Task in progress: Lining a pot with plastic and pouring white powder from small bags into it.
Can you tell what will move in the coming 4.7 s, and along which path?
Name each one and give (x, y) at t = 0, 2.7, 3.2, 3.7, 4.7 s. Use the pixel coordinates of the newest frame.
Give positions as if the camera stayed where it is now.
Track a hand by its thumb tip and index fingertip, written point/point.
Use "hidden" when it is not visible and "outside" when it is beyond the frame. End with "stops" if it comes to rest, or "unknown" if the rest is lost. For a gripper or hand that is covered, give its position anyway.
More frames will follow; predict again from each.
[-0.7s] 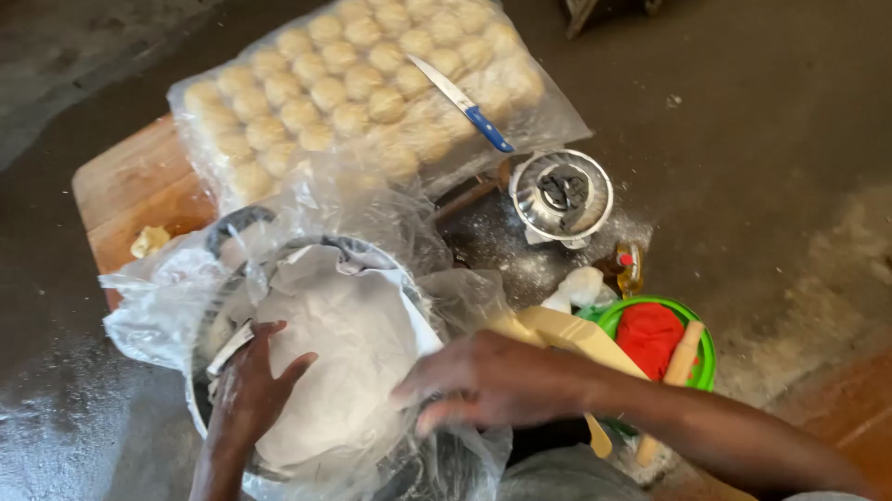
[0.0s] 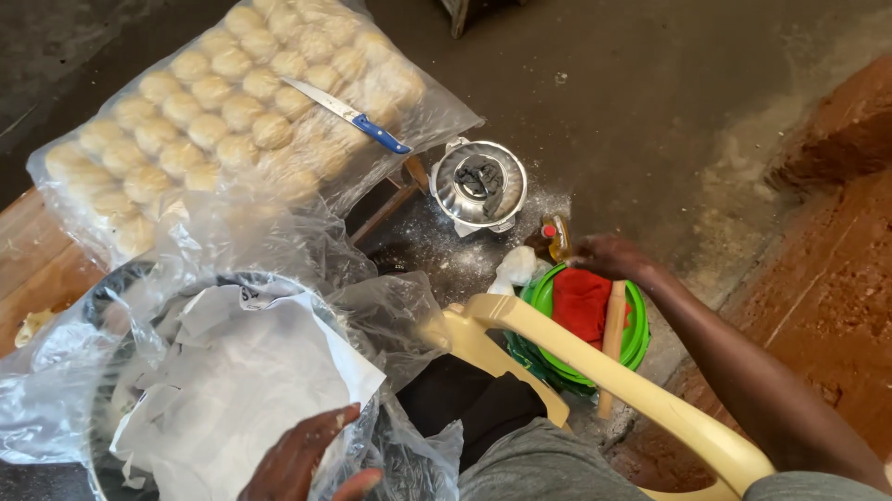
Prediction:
green bucket lid: (591, 323) (591, 323) (584, 322) (574, 327) (544, 188)
wooden rolling pin: (612, 348) (612, 348) (604, 338) (581, 298) (530, 187)
red cloth: (581, 306) (581, 306) (580, 308) (559, 320) (541, 176)
left hand: (382, 474)/(359, 412) (484, 454)/(475, 399) (569, 263)/(556, 244) (545, 297)/(536, 296) (491, 192)/(490, 190)
right hand: (567, 260)/(571, 260) (632, 287)/(633, 290) (586, 318)/(603, 318) (561, 285)/(568, 279) (567, 362)/(569, 362)

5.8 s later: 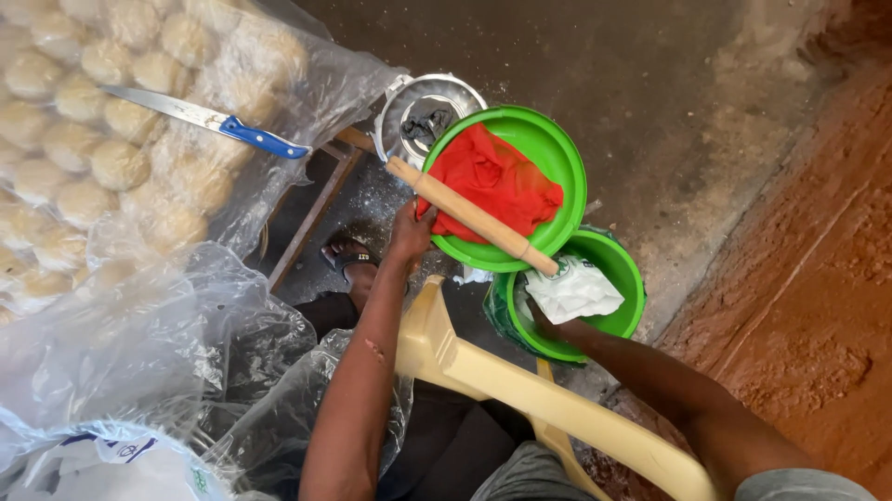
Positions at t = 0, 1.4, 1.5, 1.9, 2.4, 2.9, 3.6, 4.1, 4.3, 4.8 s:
green bucket lid: (502, 188) (549, 289) (555, 291) (566, 296) (569, 303) stops
wooden rolling pin: (471, 216) (562, 295) (569, 300) (597, 316) stops
red cloth: (491, 185) (538, 280) (546, 285) (557, 309) stops
small bag of white powder: hidden (648, 292) (642, 295) (594, 247) (587, 256) (568, 260) (568, 287) (560, 288) (557, 287) (602, 314)
left hand: (441, 200)/(441, 195) (503, 270)/(481, 280) (506, 278)/(491, 287) (503, 288)/(495, 281) (561, 255)/(586, 223) (541, 248)/(552, 227) (537, 256)/(548, 244) (534, 260)/(547, 244) (531, 263)/(546, 245) (545, 275)/(563, 274)
right hand: (519, 297)/(527, 285) (719, 305)/(683, 293) (711, 300)/(678, 285) (649, 271)/(626, 252) (616, 265)/(596, 230) (609, 302)/(599, 280) (640, 299)/(635, 282) (600, 329)/(585, 319) (605, 316)/(585, 304) (643, 306)/(628, 283)

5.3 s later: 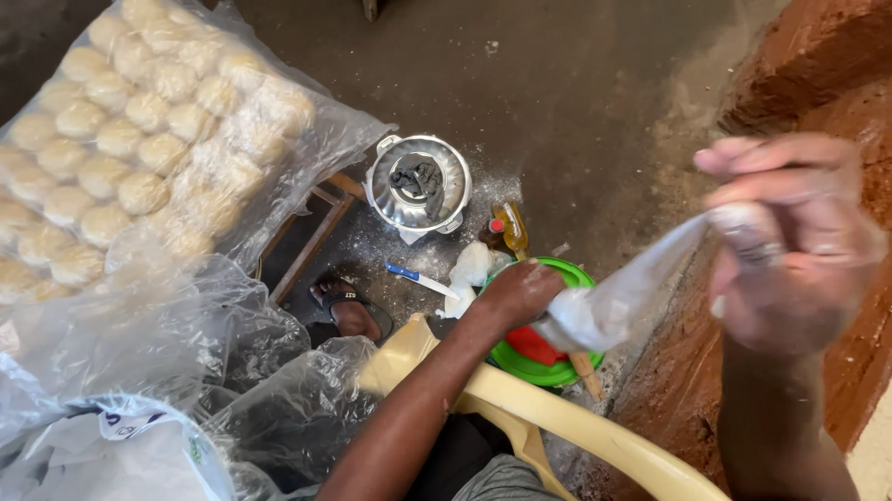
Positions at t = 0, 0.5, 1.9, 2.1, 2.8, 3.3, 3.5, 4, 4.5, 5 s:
small bag of white powder: (578, 320) (541, 329) (542, 325) (542, 325) (539, 331) (557, 289) (548, 283) (561, 285) (565, 284) (537, 290)
empty clear plastic bag: (655, 264) (627, 234) (563, 243) (594, 232) (550, 323) (503, 324) (496, 335) (484, 305) (503, 334) (505, 323)
left hand: (543, 307)/(547, 306) (518, 318)/(521, 306) (535, 217)/(531, 216) (532, 217)/(528, 219) (536, 279)/(539, 259) (550, 295)/(530, 290) (533, 262)/(528, 261) (546, 281)/(548, 253) (549, 273)/(546, 281) (538, 260)/(538, 266)
right hand: (732, 207)/(715, 214) (678, 174)/(665, 171) (590, 257)/(594, 250) (635, 236)/(637, 215) (577, 322)/(570, 305) (567, 277)/(561, 281) (563, 280)/(565, 286) (568, 289)/(575, 286) (622, 245)/(619, 233) (561, 296)/(544, 276)

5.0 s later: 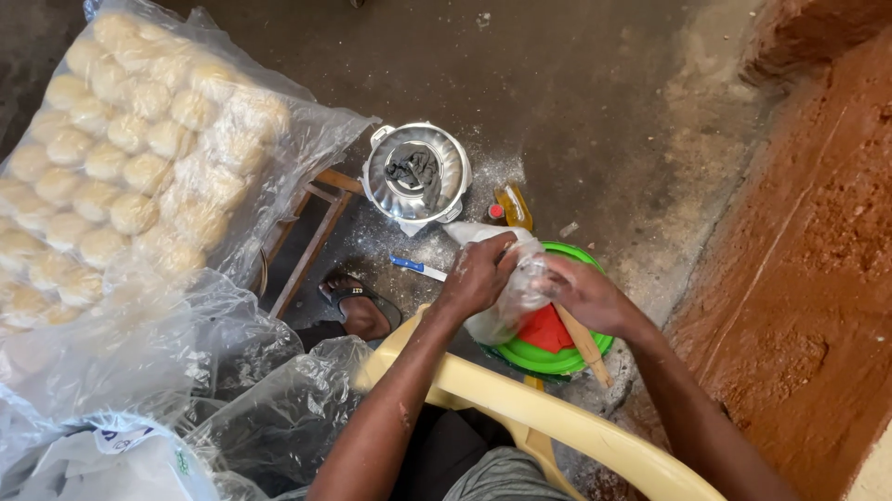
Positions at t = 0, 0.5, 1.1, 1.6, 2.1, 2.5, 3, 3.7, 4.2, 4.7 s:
small bag of white powder: (519, 283) (528, 284) (526, 280) (513, 335) stops
empty clear plastic bag: (491, 317) (481, 319) (482, 316) (375, 288) (178, 458) (198, 489) outside outside outside outside
left hand: (521, 250)/(523, 256) (521, 265)/(532, 260) (511, 265)/(516, 261) (310, 251)/(329, 257) outside (154, 490)/(161, 482) outside outside outside outside
right hand: (549, 285)/(529, 265) (534, 276)/(531, 249) (527, 300)/(527, 293) (472, 289)/(453, 261) (275, 344)/(295, 344) (151, 446)/(187, 443) outside/(1, 450) outside outside outside

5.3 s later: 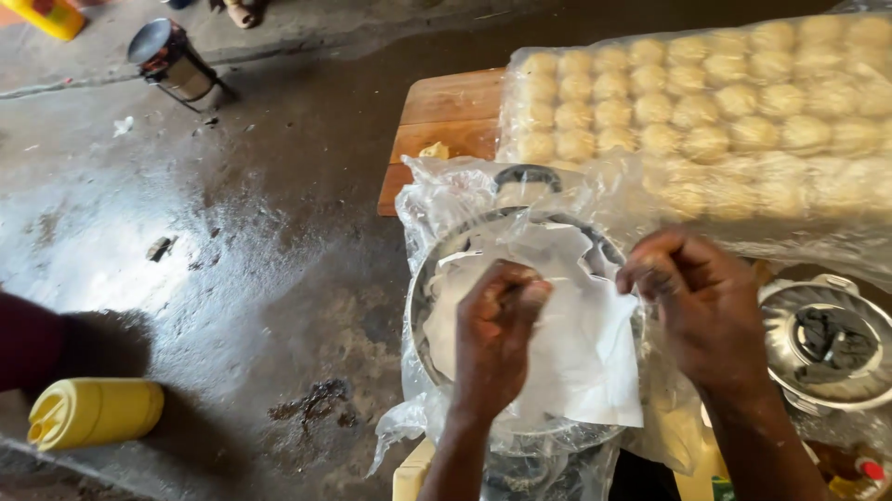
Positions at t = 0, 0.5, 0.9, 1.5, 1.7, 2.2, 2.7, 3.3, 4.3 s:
empty clear plastic bag: (571, 313) (575, 329) (572, 334) (456, 302) (444, 301) (532, 338) (587, 345) (566, 355) (542, 370)
left hand: (547, 289)/(546, 297) (527, 297)/(523, 302) (530, 307)/(536, 306) (386, 279)/(388, 269) (329, 295)/(321, 283) (572, 359)/(533, 288) (540, 320)/(540, 324) (554, 314)/(553, 316) (495, 331)/(516, 333)
right hand: (639, 260)/(631, 284) (642, 274)/(650, 269) (603, 305)/(621, 305) (501, 397)/(506, 310) (561, 334)/(542, 316) (566, 309)/(586, 358) (643, 307)/(576, 298) (570, 317)/(572, 326) (578, 339)/(526, 333)

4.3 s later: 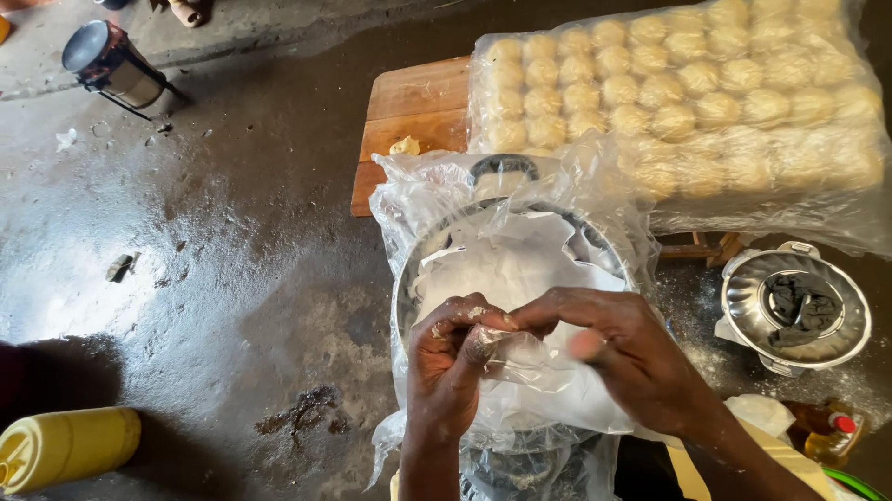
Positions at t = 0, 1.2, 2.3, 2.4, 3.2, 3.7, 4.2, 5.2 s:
empty clear plastic bag: (537, 369) (531, 403) (534, 414) (534, 415) (485, 362) (550, 384) (554, 406) (561, 393)
left hand: (485, 333)/(505, 332) (484, 356)/(481, 344) (480, 354)/(493, 351) (479, 356)/(492, 352) (437, 338)/(415, 339) (531, 348)/(524, 347) (525, 350)/(517, 350) (524, 350)/(520, 354)
right hand: (573, 336)/(516, 331) (505, 361)/(501, 372) (524, 386)/(542, 326) (531, 364)/(526, 330) (515, 332)/(523, 332) (546, 346)/(544, 334) (541, 337)/(537, 331) (545, 336)/(543, 344)

